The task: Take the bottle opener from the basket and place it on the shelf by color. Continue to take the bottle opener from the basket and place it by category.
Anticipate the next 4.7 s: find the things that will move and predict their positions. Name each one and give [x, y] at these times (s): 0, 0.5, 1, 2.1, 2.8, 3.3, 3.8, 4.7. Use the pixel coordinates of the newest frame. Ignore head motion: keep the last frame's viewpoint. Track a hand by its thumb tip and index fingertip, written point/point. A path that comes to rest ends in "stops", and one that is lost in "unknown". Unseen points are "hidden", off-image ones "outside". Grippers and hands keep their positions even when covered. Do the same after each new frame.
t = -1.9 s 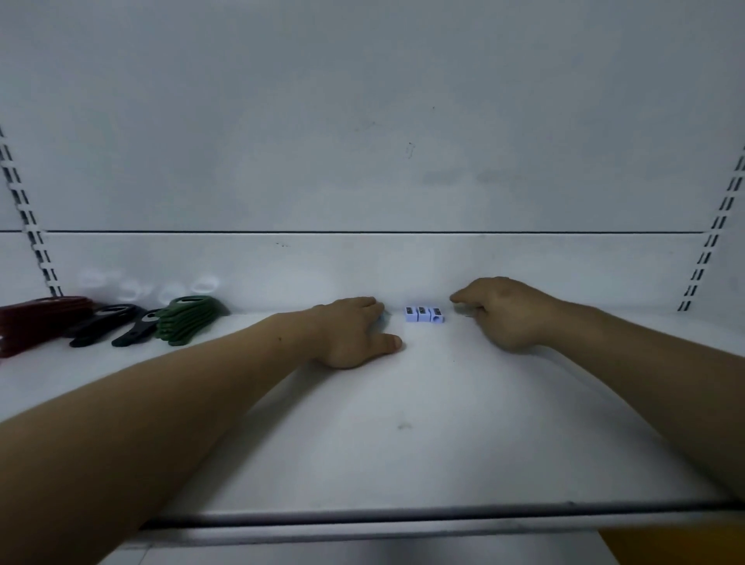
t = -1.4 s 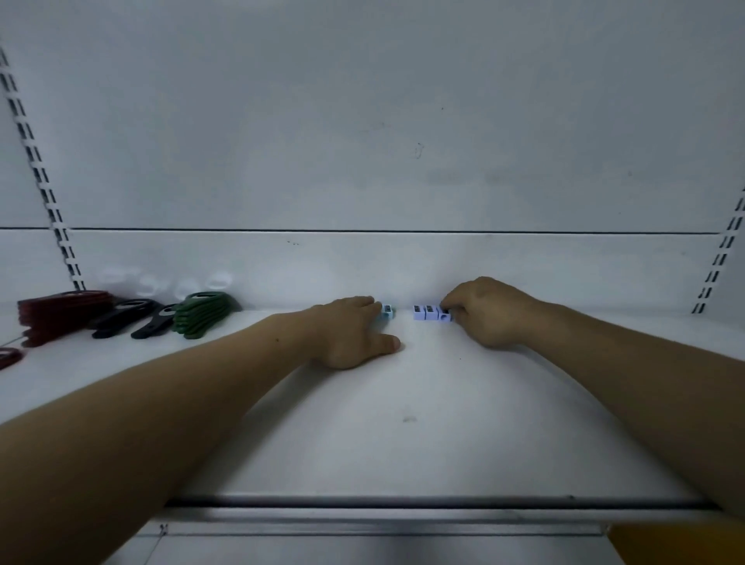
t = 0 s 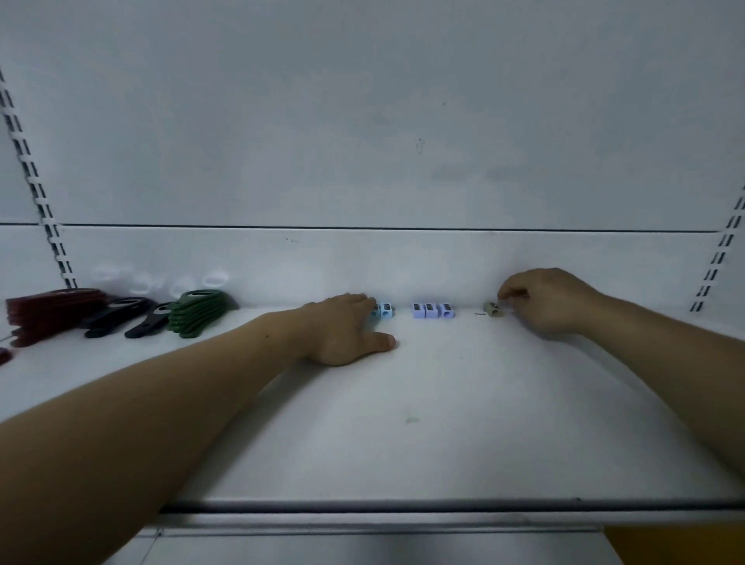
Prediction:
left hand: [396, 337]/[375, 295] [395, 337]/[373, 302] [394, 337]/[372, 303] [391, 334]/[368, 293] [48, 437]/[92, 336] unknown
right hand: [514, 296]/[500, 293] [531, 299]/[511, 294] [511, 306]/[488, 307] [528, 280]/[517, 273] [158, 329]/[194, 301] outside outside outside

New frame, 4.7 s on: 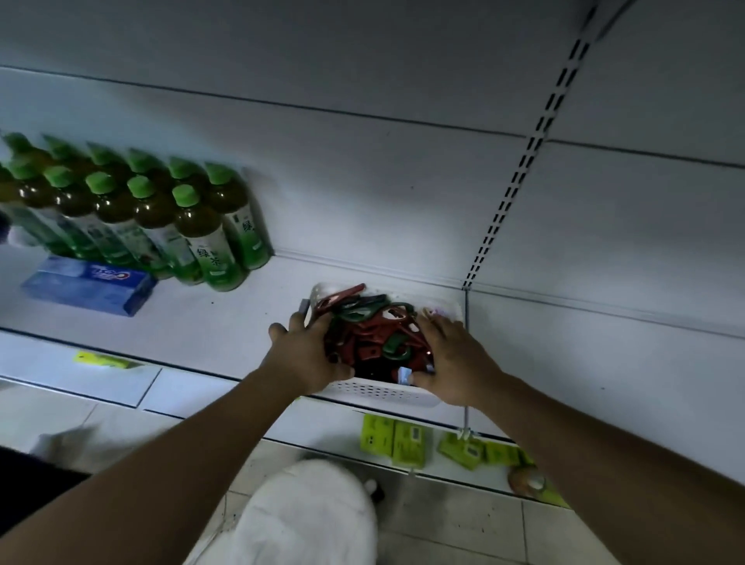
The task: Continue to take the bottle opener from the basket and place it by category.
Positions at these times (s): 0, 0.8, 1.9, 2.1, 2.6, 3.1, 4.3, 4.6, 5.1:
bunch of mixed-color bottle openers: [372, 328] [396, 333] [396, 329] [398, 328] [406, 297] [415, 286] hidden hidden hidden
left hand: [361, 370]/[332, 307] [390, 370]/[394, 292] [398, 344]/[398, 312] [390, 331]/[394, 310] [385, 292]/[386, 279] [371, 275]/[373, 269] unknown
right hand: [403, 371]/[418, 308] [405, 358]/[392, 313] [417, 345]/[405, 329] [416, 337]/[410, 321] [426, 296]/[436, 281] [454, 271]/[467, 268] unknown

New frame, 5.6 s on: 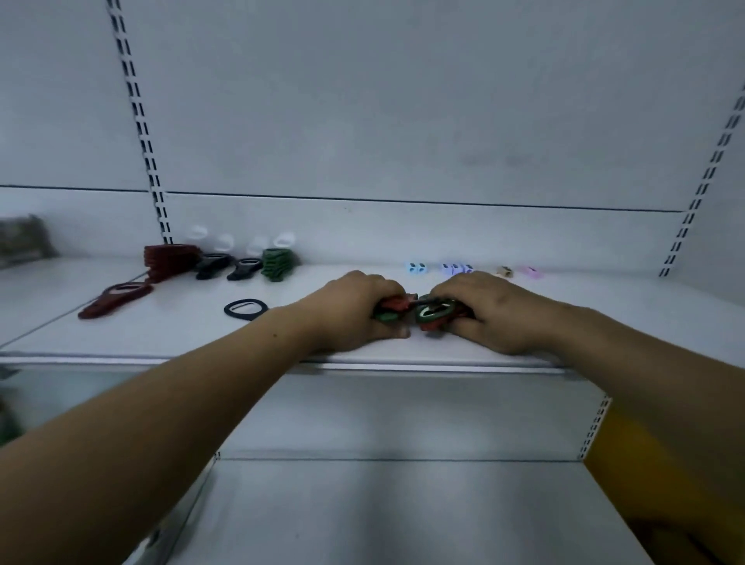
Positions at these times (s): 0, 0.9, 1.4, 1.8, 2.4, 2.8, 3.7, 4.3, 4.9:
bunch of mixed-color bottle openers: [417, 311] [390, 310] hidden hidden hidden hidden hidden hidden hidden
stack of red bottle openers: hidden hidden [350, 262] [337, 266] [341, 263] [335, 269] [315, 257] [312, 252] [338, 260]
red bottle opener: hidden hidden [390, 295] [390, 295] [374, 292] [354, 241] hidden hidden hidden
red bottle opener: hidden hidden [331, 312] [331, 312] [331, 312] [331, 312] [335, 302] [350, 254] hidden
green bottle opener: hidden hidden [385, 325] [385, 325] [385, 325] [385, 325] [386, 324] [326, 328] [326, 328]
black bottle opener: hidden hidden [353, 293] [353, 293] [353, 293] [353, 293] [354, 293] [395, 293] [395, 293]
left hand: [409, 332]/[402, 308] [348, 301]/[360, 269] [343, 275]/[354, 252] [338, 235]/[347, 249] [323, 269]/[341, 252] [318, 254]/[337, 254] [303, 264]/[302, 249] [291, 255]/[303, 236] [320, 265]/[333, 251]
right hand: [436, 322]/[423, 308] [390, 281]/[379, 292] [396, 293]/[399, 293] [407, 227]/[402, 220] [375, 298]/[397, 298] [356, 250]/[359, 216] [349, 299]/[331, 282] [356, 241]/[364, 223] [345, 261]/[350, 226]

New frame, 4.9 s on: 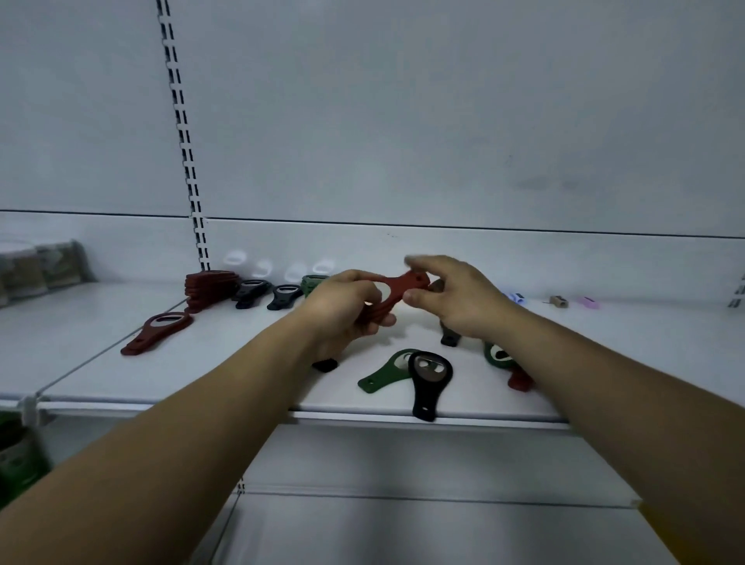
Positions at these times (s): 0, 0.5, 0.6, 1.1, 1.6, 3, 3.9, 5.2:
stack of red bottle openers: [390, 292] [423, 306] [433, 311] [439, 313] [420, 310] [440, 329] [433, 321] [442, 317]
red bottle opener: [520, 380] [532, 376] [512, 368] [504, 344] [472, 302] [460, 313] [460, 300] hidden
red bottle opener: hidden hidden hidden [519, 358] [519, 358] [519, 358] [519, 358] [509, 346]
green bottle opener: [498, 354] [506, 348] [489, 344] [475, 346] stops
left hand: [372, 298]/[385, 282] [404, 308]/[425, 291] [412, 311]/[433, 296] [417, 316]/[437, 299] [407, 308]/[433, 297] [445, 299]/[443, 304] [425, 275]/[432, 288] [430, 292]/[432, 291]
right hand: [399, 294]/[401, 256] [506, 363]/[495, 346] [490, 353]/[476, 341] [495, 339]/[482, 336] [466, 292]/[459, 279] [451, 299]/[440, 295] [461, 300]/[451, 281] [509, 348]/[505, 336]

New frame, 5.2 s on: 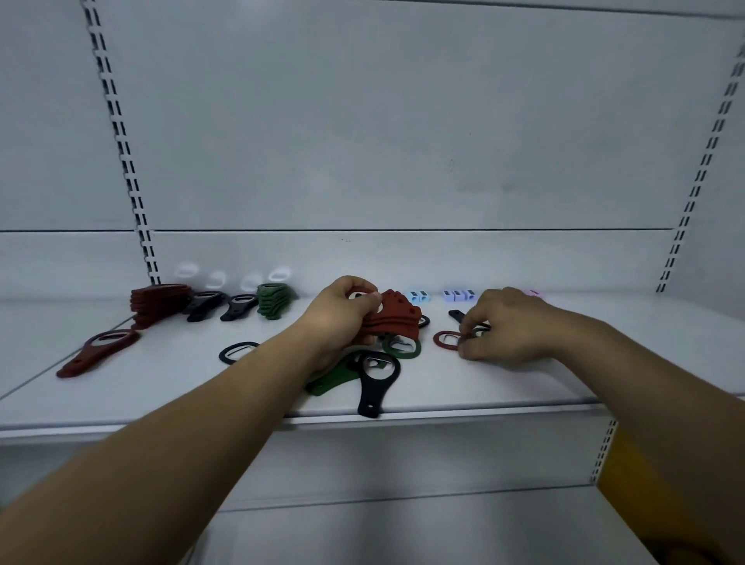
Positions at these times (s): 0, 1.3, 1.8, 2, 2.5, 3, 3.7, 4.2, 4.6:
stack of red bottle openers: [391, 317] [368, 318] [219, 333] [145, 326] [119, 335] [112, 330] [107, 336] stops
left hand: [379, 293]/[381, 292] [359, 297]/[361, 289] [208, 291]/[218, 310] [117, 275]/[140, 315] [98, 366]/[112, 334] [99, 360]/[101, 344] [93, 359]/[114, 315] [80, 340]/[115, 305] [81, 349]/[105, 318]
right hand: [456, 342]/[453, 332] [371, 327]/[359, 271] [217, 356]/[210, 310] [144, 352]/[150, 318] [142, 345]/[156, 333] [100, 345]/[141, 345] [92, 337]/[137, 328] [79, 356]/[111, 326] [93, 344]/[122, 335]

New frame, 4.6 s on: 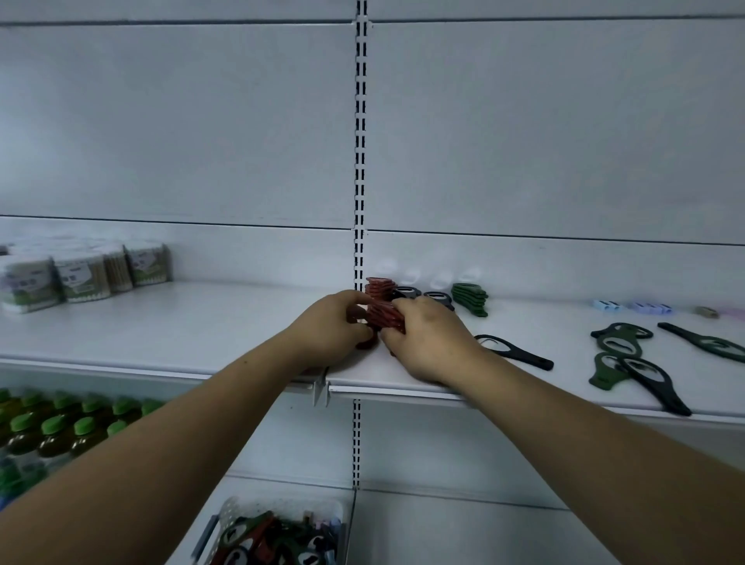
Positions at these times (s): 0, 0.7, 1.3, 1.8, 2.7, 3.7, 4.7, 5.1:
stack of red bottle openers: [383, 317] [376, 323] [372, 326] [375, 325] [378, 325] [374, 323] [374, 323] [362, 317]
left hand: [370, 328]/[378, 303] [359, 331]/[373, 321] [351, 326]/[376, 308] [380, 334]/[379, 313] [378, 335]/[381, 307] [375, 338]/[376, 307] [375, 330]/[374, 298] [369, 332]/[353, 295]
right hand: [382, 325]/[391, 319] [383, 324]/[381, 303] [361, 339]/[367, 306] [387, 336]/[373, 302] [388, 341]/[376, 323] [382, 331]/[378, 322] [394, 312]/[396, 308] [371, 322]/[371, 310]

